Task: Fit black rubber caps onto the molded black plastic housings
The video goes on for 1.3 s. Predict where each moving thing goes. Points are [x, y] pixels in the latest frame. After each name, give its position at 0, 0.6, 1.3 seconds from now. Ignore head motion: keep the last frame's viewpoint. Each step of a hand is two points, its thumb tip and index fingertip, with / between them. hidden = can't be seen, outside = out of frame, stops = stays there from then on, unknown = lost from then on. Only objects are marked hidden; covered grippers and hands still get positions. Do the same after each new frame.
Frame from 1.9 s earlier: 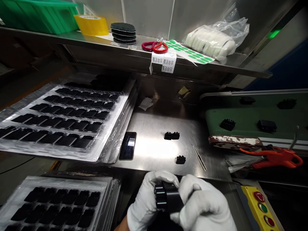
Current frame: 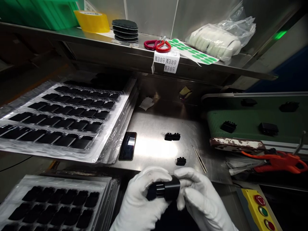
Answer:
black plastic housing: [165, 190] [164, 186] [170, 177]
left hand: [173, 196]/[177, 188] [167, 189]/[168, 177] [181, 189]/[180, 181]
right hand: [185, 193]/[175, 175] [168, 205]/[177, 186] [171, 189]/[171, 168]

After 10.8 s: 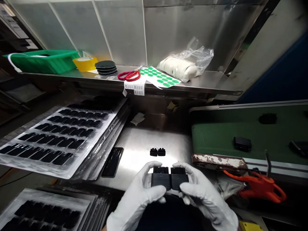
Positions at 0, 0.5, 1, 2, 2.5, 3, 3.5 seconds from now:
black plastic housing: [160, 180] [160, 180] [160, 180] [160, 180] [160, 180] [166, 166] [174, 176]
black plastic housing: [179, 179] [180, 181] [178, 182] [165, 164] [163, 160] [163, 160] hidden
black plastic housing: [161, 178] [160, 178] [158, 179] [149, 166] [152, 159] [152, 159] hidden
left hand: [167, 192]/[162, 165] [165, 193]/[159, 166] [162, 193]/[158, 166] [153, 167]/[153, 165] [151, 165]/[150, 160] [172, 174]/[170, 168] [185, 190]/[177, 160]
right hand: [179, 187]/[174, 167] [178, 196]/[174, 170] [174, 202]/[171, 170] [165, 165]/[166, 159] [167, 173]/[168, 166] [171, 172]/[171, 164] [178, 192]/[182, 193]

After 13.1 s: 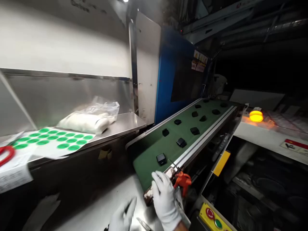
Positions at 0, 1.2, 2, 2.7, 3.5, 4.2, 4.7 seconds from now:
black plastic housing: [161, 158] hidden outside outside outside outside outside
black plastic housing: [166, 132] [112, 226] outside outside outside outside outside
left hand: [140, 184]/[139, 183] [115, 218]/[113, 209] outside outside outside outside outside

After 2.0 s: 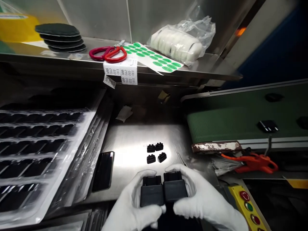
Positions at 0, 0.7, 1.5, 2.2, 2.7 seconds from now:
black plastic housing: [175, 187] [172, 183] [173, 187] [169, 189] [170, 193]
black plastic housing: [152, 191] [149, 186] [149, 188] [146, 191] [147, 195]
left hand: [161, 211]/[154, 176] [160, 209]/[156, 174] [160, 210]/[158, 178] [160, 213]/[157, 183] [160, 218]/[158, 185]
right hand: [177, 216]/[166, 178] [172, 215]/[159, 173] [169, 219]/[162, 179] [173, 220]/[159, 179] [173, 225]/[159, 182]

